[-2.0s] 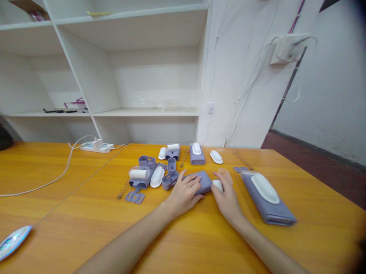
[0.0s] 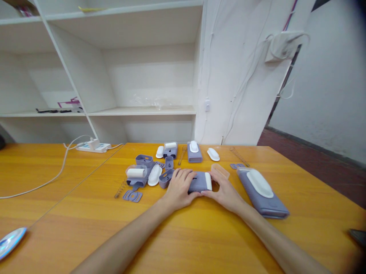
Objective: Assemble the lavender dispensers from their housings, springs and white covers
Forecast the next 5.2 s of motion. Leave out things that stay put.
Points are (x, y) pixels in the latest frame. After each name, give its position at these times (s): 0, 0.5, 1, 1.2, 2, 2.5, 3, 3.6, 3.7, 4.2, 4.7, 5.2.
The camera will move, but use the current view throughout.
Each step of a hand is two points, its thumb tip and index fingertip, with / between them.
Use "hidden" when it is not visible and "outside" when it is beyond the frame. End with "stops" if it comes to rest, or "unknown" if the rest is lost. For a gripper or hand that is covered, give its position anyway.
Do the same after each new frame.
white roller: (208, 181) (209, 183) (208, 182) (208, 182) (206, 176) (207, 173) (206, 173) (207, 175) (209, 178) (211, 180) (212, 177) (220, 173)
clear plastic cap: (220, 171) (220, 171) (220, 171) (220, 171) (220, 171) (220, 171) (219, 173) (216, 180) (214, 182) (212, 184) (212, 179) (220, 176)
left hand: (201, 195)/(198, 176) (203, 196)/(199, 174) (203, 195)/(199, 172) (202, 195)/(199, 172) (197, 188)/(195, 168) (202, 189)/(195, 166) (202, 189)/(194, 166) (202, 191)/(196, 168) (204, 194)/(199, 170) (206, 201)/(202, 173) (206, 197)/(201, 173) (203, 192)/(197, 170)
right hand: (203, 192)/(203, 175) (204, 194)/(206, 173) (203, 193)/(207, 171) (203, 193)/(206, 171) (202, 189)/(207, 167) (222, 177)/(217, 173) (220, 177)/(228, 166) (218, 175)/(215, 168) (217, 177)/(215, 168) (210, 180)/(211, 167) (206, 177)/(214, 165) (218, 172)/(219, 167)

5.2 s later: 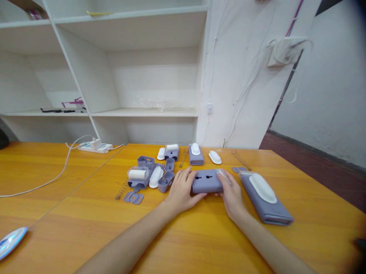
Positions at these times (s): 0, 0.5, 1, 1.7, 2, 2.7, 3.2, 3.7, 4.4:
lavender dispenser housing: (206, 182) (205, 184) (199, 179) (202, 184) (202, 184) (198, 189) (199, 191) (202, 190) (203, 189)
white roller: (222, 177) (218, 176) (205, 169) (202, 167) (201, 167) hidden hidden hidden hidden
clear plastic cap: (223, 179) (219, 176) (206, 170) (202, 167) stops
white oval cover: (215, 158) (215, 158) (215, 158) (213, 156) (212, 158) (200, 181) (199, 182) (200, 182) (201, 179)
left hand: (205, 195)/(199, 172) (206, 199)/(201, 176) (205, 194)/(193, 174) (211, 210)/(202, 184) (208, 204)/(204, 185) (208, 203)/(202, 172) (202, 199)/(199, 170) (193, 194)/(196, 170) (192, 192)/(200, 179)
right hand: (221, 175)/(221, 170) (215, 176)/(216, 172) (235, 154)/(235, 154) (214, 160)/(214, 153) (214, 163)/(215, 160) (199, 184)/(198, 175) (194, 183)/(193, 174) (200, 197)/(199, 166) (200, 190)/(204, 163)

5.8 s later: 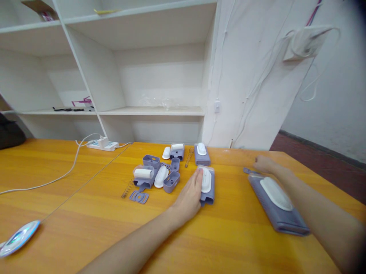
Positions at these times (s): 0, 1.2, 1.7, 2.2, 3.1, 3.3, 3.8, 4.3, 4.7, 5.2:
lavender dispenser housing: (208, 190) (203, 186) (205, 185) (216, 178) (210, 176) stops
clear plastic cap: (209, 169) (201, 166) (204, 166) (201, 169) (195, 172) stops
white oval cover: (206, 180) (202, 177) (203, 176) (216, 171) (209, 168) stops
metal coil spring: hidden (232, 176) (233, 189) (253, 184) (234, 184) (241, 181) (229, 200) (242, 192) (239, 185) (236, 188)
flat lavender spring plate: hidden (218, 189) (218, 202) (234, 190) (212, 192) (205, 185) (197, 178) (197, 180) (202, 183) (205, 189)
left hand: (194, 197)/(202, 171) (201, 200)/(208, 175) (207, 197)/(207, 179) (206, 196)/(209, 178) (213, 200)/(215, 184) (207, 191)/(209, 186) (201, 180)/(197, 169) (202, 181)/(201, 175) (206, 186)/(206, 182) (211, 193)/(211, 184)

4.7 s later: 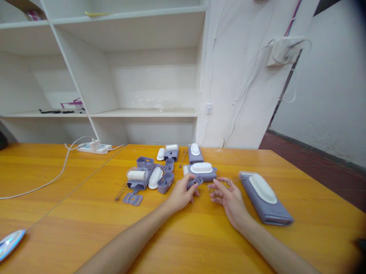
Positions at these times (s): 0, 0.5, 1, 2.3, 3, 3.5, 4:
metal coil spring: (229, 183) (226, 186) (227, 193) (225, 195) stops
left hand: (198, 185)/(198, 181) (203, 191)/(203, 183) (203, 190)/(204, 184) stops
right hand: (216, 182)/(217, 181) (211, 186)/(209, 181) (208, 188)/(206, 182) (205, 191)/(205, 184) stops

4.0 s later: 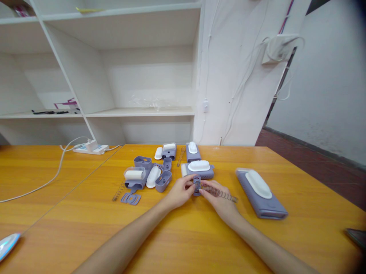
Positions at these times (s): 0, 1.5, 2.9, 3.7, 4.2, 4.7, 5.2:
flat lavender spring plate: (197, 186) (196, 189) (197, 188) (197, 189) (197, 191) (197, 194) (198, 196)
left hand: (200, 186)/(201, 177) (201, 189)/(200, 180) (200, 188)/(199, 181) (200, 192)/(201, 179) (200, 192)/(202, 180) (200, 194)/(203, 183) (200, 196)/(207, 187)

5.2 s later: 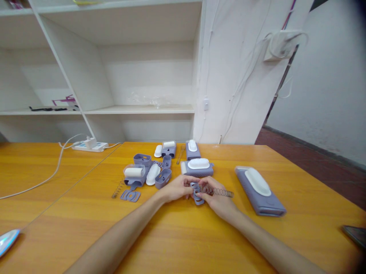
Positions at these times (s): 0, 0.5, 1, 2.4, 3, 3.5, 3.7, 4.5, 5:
metal coil spring: (217, 192) (215, 183) (215, 187) (211, 188) (212, 184) (215, 171) (216, 172) (203, 166) (212, 165)
flat lavender spring plate: (197, 193) (198, 193) (198, 188) (197, 188) (198, 184) (202, 187) (202, 186) (199, 179) (199, 180)
left hand: (199, 193)/(206, 184) (195, 194)/(204, 183) (199, 184)/(199, 176) (201, 188)/(200, 177) (199, 188)/(198, 173) (203, 193)/(201, 177) (201, 191)/(201, 177) (194, 180)/(194, 174) (196, 183)/(195, 177)
right hand: (200, 193)/(200, 187) (199, 194)/(199, 187) (201, 187)/(201, 183) (201, 190)/(199, 184) (203, 184)/(201, 179) (207, 182)/(208, 169) (207, 182)/(207, 171) (202, 185)/(202, 175) (202, 184)/(202, 174)

